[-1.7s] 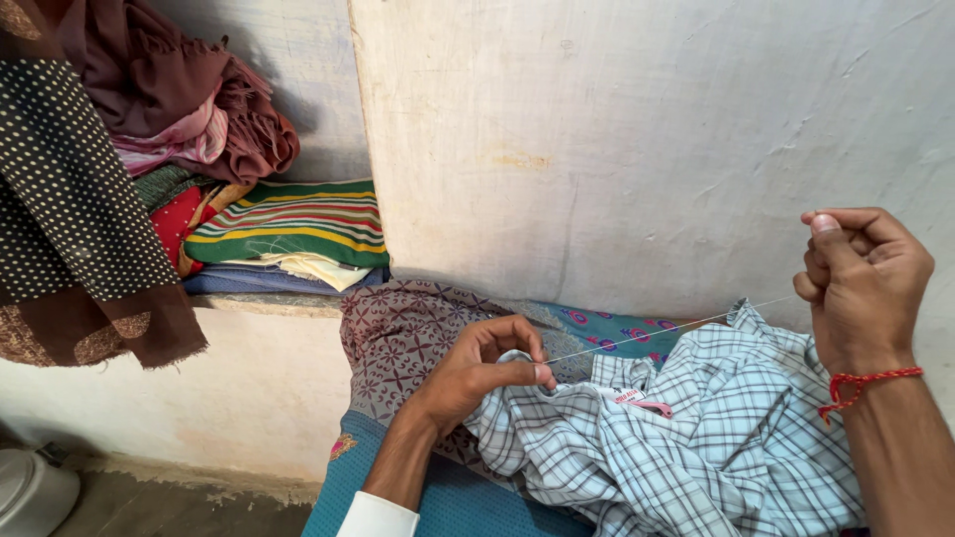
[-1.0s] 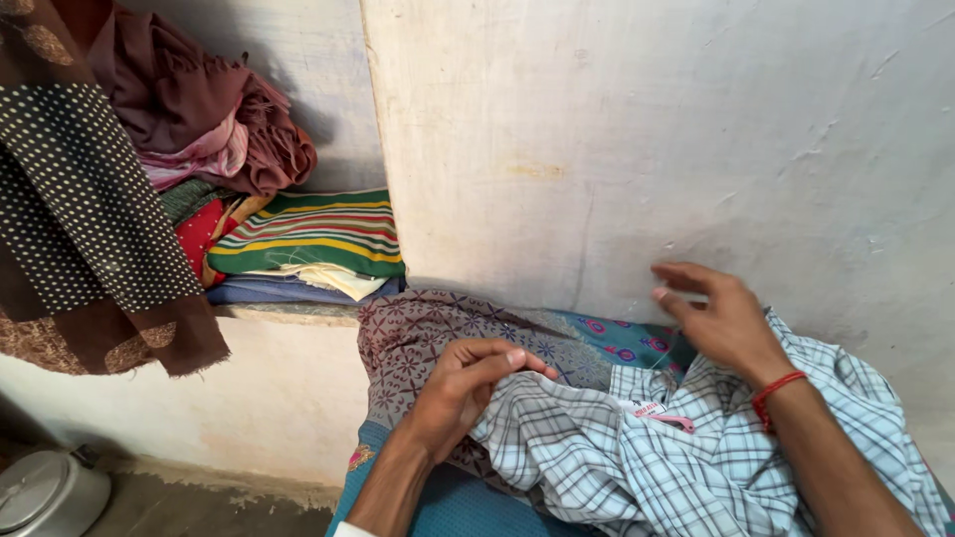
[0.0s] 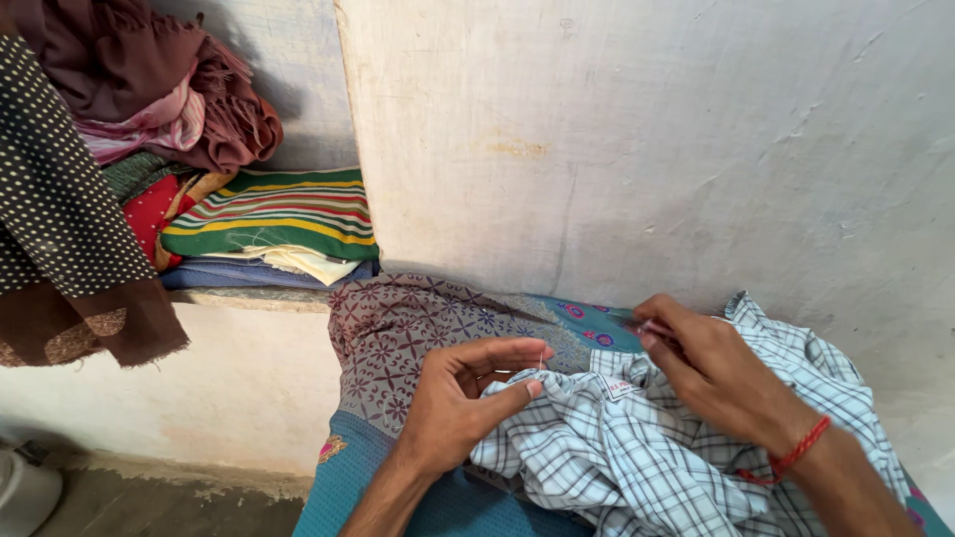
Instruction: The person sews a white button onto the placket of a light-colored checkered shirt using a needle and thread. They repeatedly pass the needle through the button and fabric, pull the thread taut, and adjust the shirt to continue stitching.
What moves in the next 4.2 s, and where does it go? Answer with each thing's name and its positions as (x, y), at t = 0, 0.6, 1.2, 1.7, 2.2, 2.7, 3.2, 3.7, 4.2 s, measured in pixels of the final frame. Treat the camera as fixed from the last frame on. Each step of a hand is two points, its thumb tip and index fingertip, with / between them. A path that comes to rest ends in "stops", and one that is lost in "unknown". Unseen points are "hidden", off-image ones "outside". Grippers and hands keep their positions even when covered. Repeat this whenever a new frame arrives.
light checkered shirt: (679, 447) (692, 414) (691, 413) (673, 407) (667, 400) (658, 397) (661, 400) (667, 409) (682, 423)
sewing needle with white thread: (542, 362) (553, 374) (553, 378) (552, 382) (566, 393) (576, 380) (575, 376) (546, 354) (494, 334)
pink thread snips: (651, 328) (576, 371) (564, 388) (559, 396) (569, 409) (571, 407) (564, 403) (587, 420) (610, 420)
left hand: (537, 388)/(544, 348) (550, 403)/(557, 356) (524, 396)/(557, 364) (542, 383)/(552, 371) (563, 394)/(567, 385) (561, 393)/(568, 382) (559, 391)/(563, 383) (532, 354)/(532, 351) (493, 334)/(496, 328)
right hand: (636, 335)/(631, 330) (593, 389)/(585, 360) (584, 406)/(576, 376) (579, 409)/(567, 388) (588, 396)/(565, 414) (594, 406)/(552, 401) (586, 408)/(562, 420) (543, 458)/(545, 441) (567, 428)/(570, 429)

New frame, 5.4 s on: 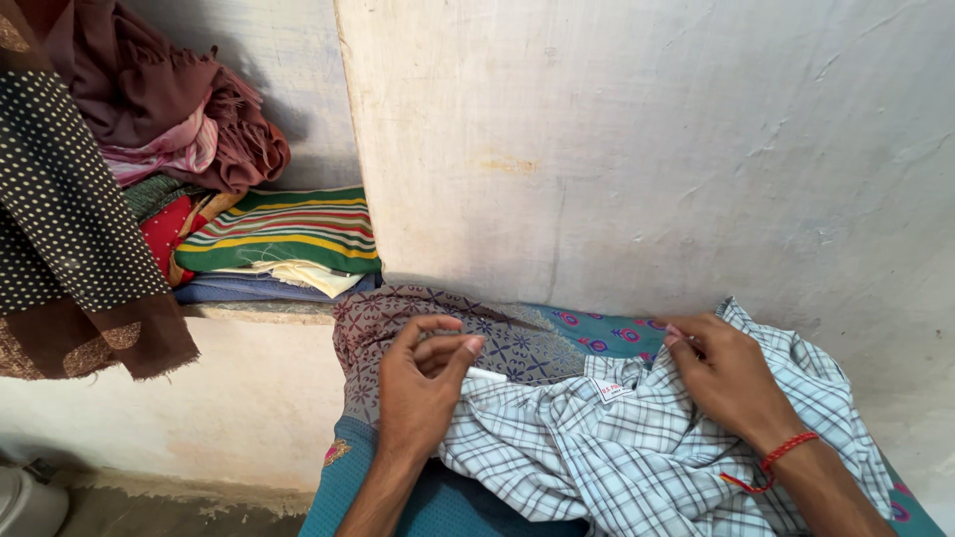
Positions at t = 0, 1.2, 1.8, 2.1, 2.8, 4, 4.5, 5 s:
sewing needle with white thread: (473, 336) (535, 378) (516, 370) (509, 367) (536, 376) (533, 377) (536, 367) (541, 347)
pink thread snips: (675, 342) hidden (651, 361) stops
left hand: (478, 341)/(461, 324) (526, 394)/(536, 399) (505, 358)/(522, 363) (498, 354)/(515, 354) (532, 392)/(525, 380) (537, 389)/(518, 391) (528, 377)/(513, 378) (517, 369)/(487, 344)
right hand: (668, 340)/(671, 319) (543, 372)/(541, 372) (523, 382)/(517, 382) (517, 383)/(514, 384) (543, 370)/(545, 372) (542, 378)/(539, 379) (550, 367)/(548, 369) (569, 346)/(567, 344)

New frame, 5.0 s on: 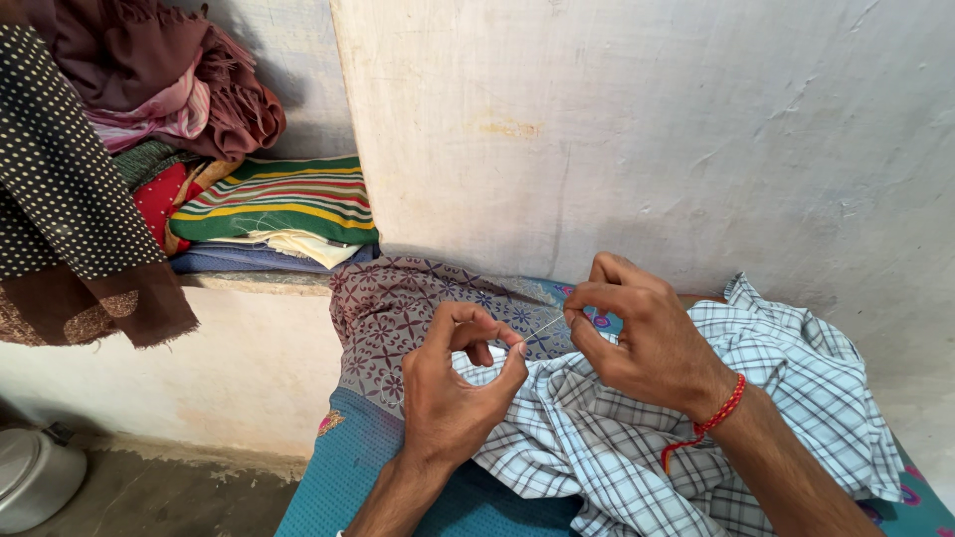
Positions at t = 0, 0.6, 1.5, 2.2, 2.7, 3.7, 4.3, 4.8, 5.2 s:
light checkered shirt: (671, 425) (671, 425) (671, 425) (674, 429) (673, 433) (718, 431) (661, 417) stops
sewing needle with white thread: (546, 325) (586, 280) (636, 254) (585, 376) (605, 372) (640, 366) (630, 375) (627, 380) hidden
small white button: hidden hidden hidden (505, 344) (485, 316) (584, 352) (618, 384) (619, 398) (614, 390)
left hand: (520, 348)/(489, 322) (419, 300)/(396, 293) (449, 342)/(444, 339) (505, 345)/(497, 348) (483, 321)/(490, 321) (578, 361)/(576, 348) (601, 389)/(606, 379) (605, 405)/(611, 399) (599, 393)/(608, 385)
right hand: (577, 324)/(574, 322) (606, 285)/(609, 291) (634, 259)/(639, 259) (579, 400)/(588, 381) (567, 382)/(582, 372) (647, 381)/(637, 371) (637, 390)/(628, 387) (632, 395)/(626, 388) (628, 399)/(625, 398)

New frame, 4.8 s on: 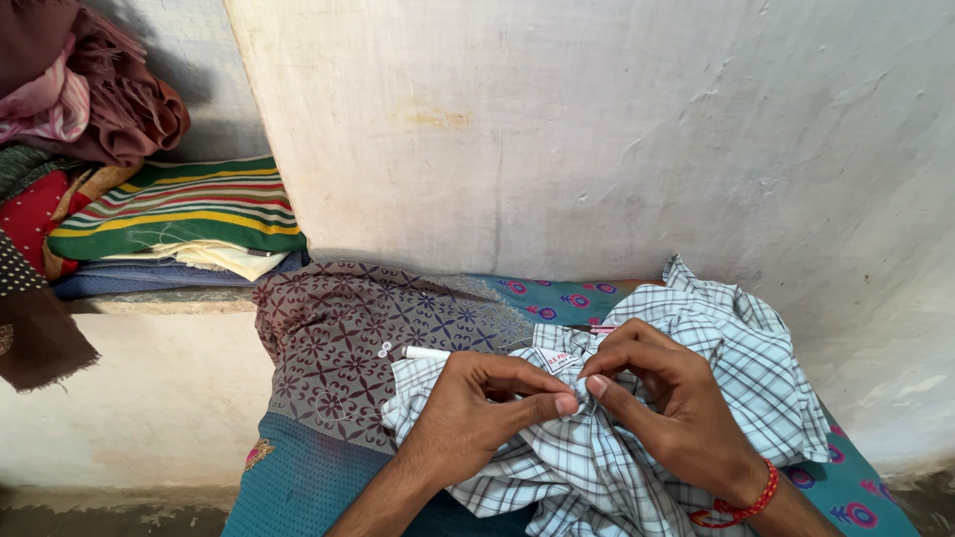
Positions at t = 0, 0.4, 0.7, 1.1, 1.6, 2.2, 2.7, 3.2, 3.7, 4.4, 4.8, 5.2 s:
sewing needle with white thread: (583, 374) hidden hidden hidden (565, 381) (598, 346) (580, 358) (564, 368) stops
small white button: (577, 395) (572, 387) (566, 385) (569, 389) (564, 395) (554, 385) (549, 376) stops
left hand: (564, 405)/(570, 397) (557, 393)/(565, 382) (554, 390)/(562, 361) (554, 395)/(553, 355) (562, 404)/(558, 361) (541, 396)/(549, 380) (538, 388)/(544, 373) (539, 387)/(528, 379) stops
right hand: (590, 389)/(584, 383) (587, 395)/(583, 394) (587, 396)/(580, 387) (575, 409)/(572, 386) (573, 407)/(571, 380) (620, 352)/(610, 325) (594, 379)/(589, 355) (590, 388)/(574, 367) (587, 389)/(570, 368) stops

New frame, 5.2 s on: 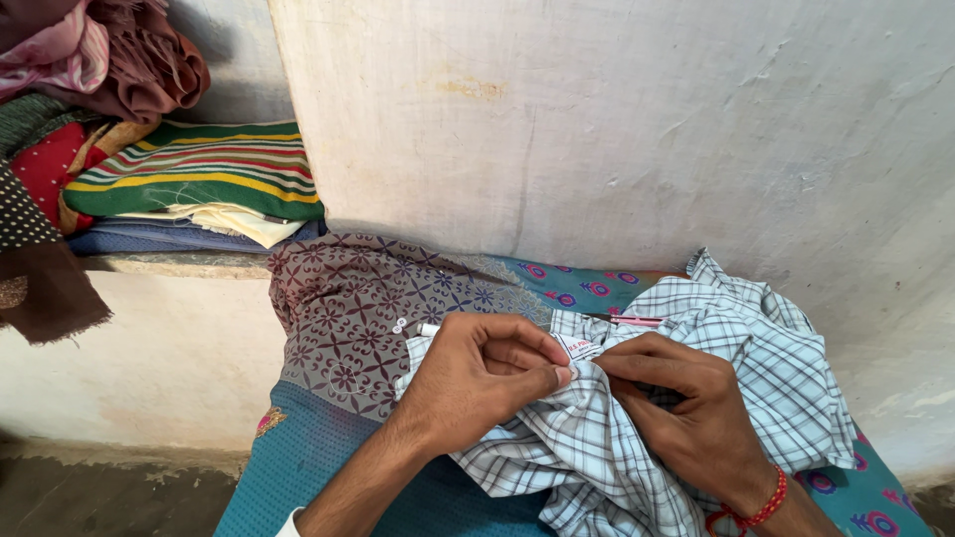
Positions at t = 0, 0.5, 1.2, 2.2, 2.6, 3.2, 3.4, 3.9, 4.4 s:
sewing needle with white thread: (588, 358) (591, 360) (593, 362) (570, 347) (582, 365) (591, 381) (600, 396) (680, 320) (774, 269)
small white button: (573, 370) (576, 375) (574, 371) (564, 351) (579, 369) (585, 374) (581, 369) (530, 334) (533, 333)
left hand: (564, 378)/(562, 368) (568, 384)/(566, 373) (566, 379)/(566, 339) (555, 358)/(554, 330) (573, 377)/(570, 345) (576, 379)/(568, 350) (575, 375)/(561, 353) (522, 339)/(511, 320) (525, 338)/(518, 321)
right hand: (609, 385)/(595, 365) (614, 389)/(596, 367) (613, 391)/(595, 368) (601, 390)/(582, 340) (593, 389)/(586, 349) (592, 399)/(596, 381) (600, 406)/(610, 400) (696, 324)/(697, 311) (790, 273)/(796, 256)

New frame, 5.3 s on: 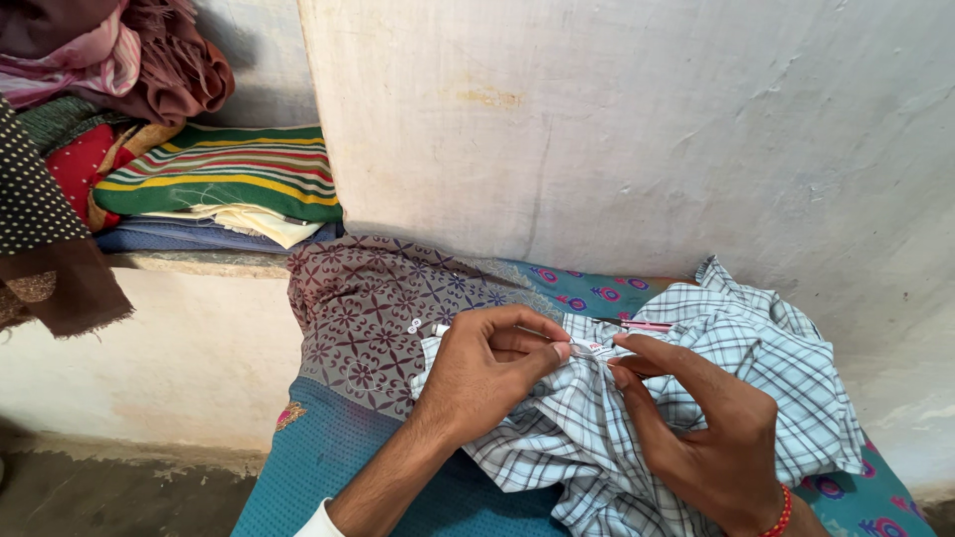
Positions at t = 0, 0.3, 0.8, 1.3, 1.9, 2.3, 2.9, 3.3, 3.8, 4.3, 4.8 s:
sewing needle with white thread: (603, 354) (608, 354) (605, 355) (598, 350) (605, 356) (602, 360) (597, 352) (598, 324) (586, 256) (671, 234) (650, 265)
small white button: (575, 349) (575, 348) (578, 348) (582, 350) (597, 355) (597, 359) (597, 352) (599, 345) (577, 327) (575, 338) (578, 345)
left hand: (563, 352)/(564, 345) (564, 351)/(565, 344) (566, 354)/(566, 348) (570, 356)/(570, 351) (580, 365)/(567, 344) (588, 369)/(569, 350) (585, 362)/(581, 342) (591, 357)/(595, 336) (562, 332)/(567, 319) (565, 343)/(570, 330) (570, 349)/(577, 340)
right hand: (620, 378)/(631, 336) (626, 375)/(634, 339) (621, 377)/(628, 343) (617, 378)/(624, 352) (610, 380)/(620, 347) (613, 381)/(626, 343) (609, 384)/(633, 349) (619, 322)/(604, 323) (593, 258)/(580, 267) (676, 248)/(668, 247) (658, 271)/(650, 270)

